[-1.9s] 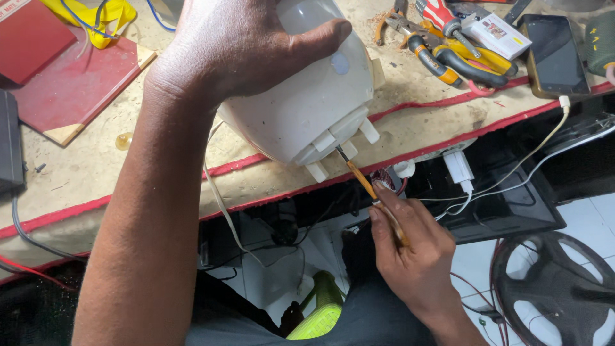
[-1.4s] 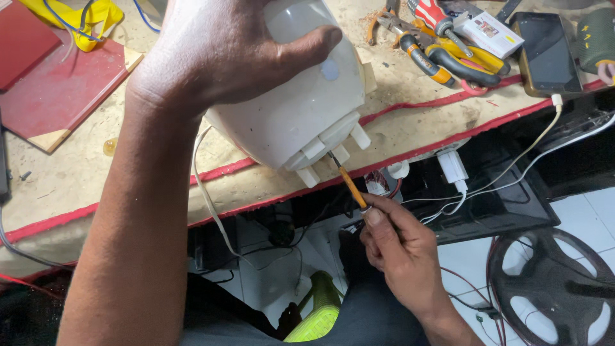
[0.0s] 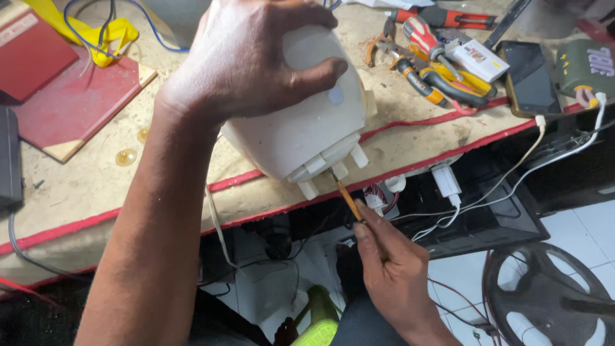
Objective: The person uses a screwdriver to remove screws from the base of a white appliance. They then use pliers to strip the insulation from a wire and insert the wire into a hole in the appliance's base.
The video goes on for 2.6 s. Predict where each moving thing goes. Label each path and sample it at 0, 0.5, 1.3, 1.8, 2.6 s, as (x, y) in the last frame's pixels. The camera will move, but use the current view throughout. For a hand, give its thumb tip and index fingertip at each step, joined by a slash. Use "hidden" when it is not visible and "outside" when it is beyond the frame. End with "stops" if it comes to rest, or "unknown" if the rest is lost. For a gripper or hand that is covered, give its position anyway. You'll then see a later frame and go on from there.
left hand: (334, 75)/(329, 36) (332, 78)/(325, 36) (330, 83)/(323, 37) stops
right hand: (361, 239)/(364, 212) (359, 240)/(360, 217) (359, 238)/(361, 212) (364, 241)/(351, 231) (354, 239)/(352, 223)

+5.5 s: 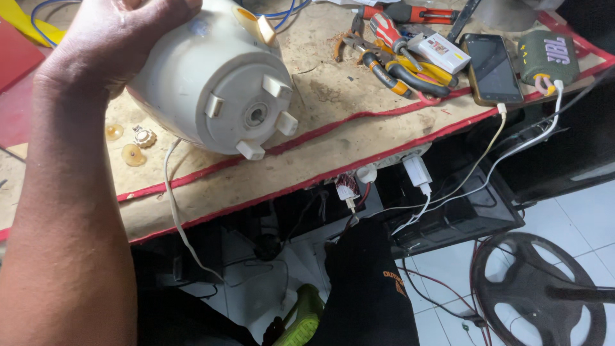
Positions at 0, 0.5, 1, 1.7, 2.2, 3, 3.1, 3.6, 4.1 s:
white blender base: (213, 79) (211, 78) (220, 93) (220, 96) (220, 96) (222, 96) (226, 97) stops
orange screwdriver: hidden (321, 223) (312, 201) (308, 202) (308, 202) (314, 203) (320, 202) (324, 205) (319, 201)
left hand: (194, 8)/(184, 14) (190, 9)/(178, 21) (211, 31)/(204, 18) (211, 37)/(204, 23) (212, 36)/(203, 19) (225, 47)/(220, 24) (232, 50)/(224, 26) (248, 58)/(239, 35) (242, 57)/(238, 24)

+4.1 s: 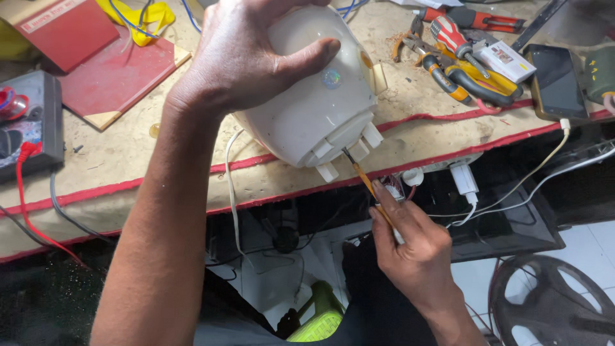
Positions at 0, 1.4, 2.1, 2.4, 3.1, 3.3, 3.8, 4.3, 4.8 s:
white blender base: (307, 90) (307, 92) (301, 90) (303, 95) (295, 122) (287, 130) (286, 139) (285, 143) (283, 145)
orange screwdriver: (375, 198) (366, 195) (371, 217) (355, 243) (337, 293) (339, 300) (353, 232) (337, 243) (346, 245)
left hand: (329, 50)/(325, 17) (323, 57)/(325, 16) (316, 51)/(315, 11) (321, 61)/(319, 12) (300, 163)/(259, 66) (289, 177)/(244, 91) (289, 189)/(244, 112) (292, 202)/(245, 121) (295, 205)/(243, 130)
right hand: (377, 215)/(378, 190) (370, 218)/(370, 192) (368, 240)/(367, 209) (357, 267)/(353, 247) (336, 304)/(334, 296) (331, 309)/(327, 304) (349, 212)/(360, 176) (343, 213)/(335, 179) (339, 220)/(334, 178)

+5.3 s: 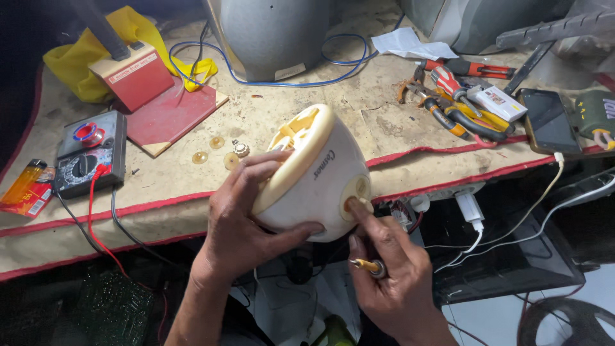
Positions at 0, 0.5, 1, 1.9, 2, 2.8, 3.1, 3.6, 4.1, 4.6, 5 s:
white blender base: (311, 173) (318, 198) (320, 197) (336, 272) (338, 274) (345, 141) (336, 138) (338, 144) (330, 126) stops
orange screwdriver: (370, 266) (399, 249) (398, 241) (422, 275) (425, 271) (419, 105) (402, 94) (406, 91) (384, 79) (388, 78) (393, 75)
left hand: (320, 233)/(285, 172) (356, 281)/(320, 246) (333, 285)/(280, 195) (278, 274)/(261, 224) (275, 278)/(266, 231) (278, 163)/(267, 111) (277, 164)/(265, 114) (264, 166)/(258, 114) (275, 153)/(263, 108) (278, 124)/(276, 93) (278, 121)/(289, 89)
right hand: (356, 245)/(355, 209) (358, 265)/(398, 205) (361, 263)/(398, 199) (382, 345)/(382, 312) (381, 345)/(378, 313) (406, 148)/(381, 133) (406, 107)/(369, 118) (410, 123)/(376, 136) (388, 90)/(360, 98) (395, 93)/(365, 104) (393, 90)/(372, 96)

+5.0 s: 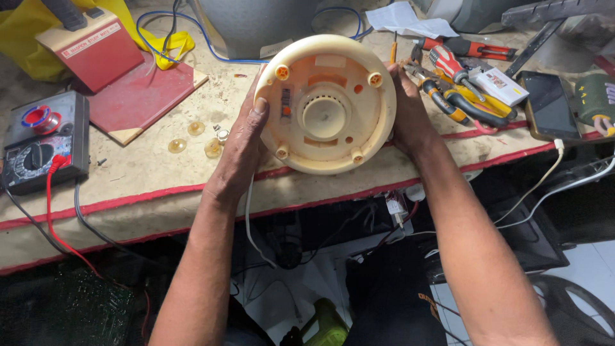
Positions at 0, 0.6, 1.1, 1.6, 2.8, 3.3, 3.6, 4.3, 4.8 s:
left hand: (265, 105)/(276, 67) (242, 101)/(248, 66) (255, 113)/(252, 70) (259, 128)/(258, 80) (265, 123)/(253, 74) (264, 118)/(258, 77) (263, 118)/(259, 78) (267, 119)/(260, 78) (269, 120)/(261, 78)
right hand: (395, 71)/(369, 77) (394, 88)/(370, 72) (404, 87)/(379, 71) (395, 98)/(375, 73) (396, 98)/(377, 78) (397, 93)/(378, 79) (399, 90)/(378, 78) (401, 84)/(377, 76) (399, 83)/(376, 74)

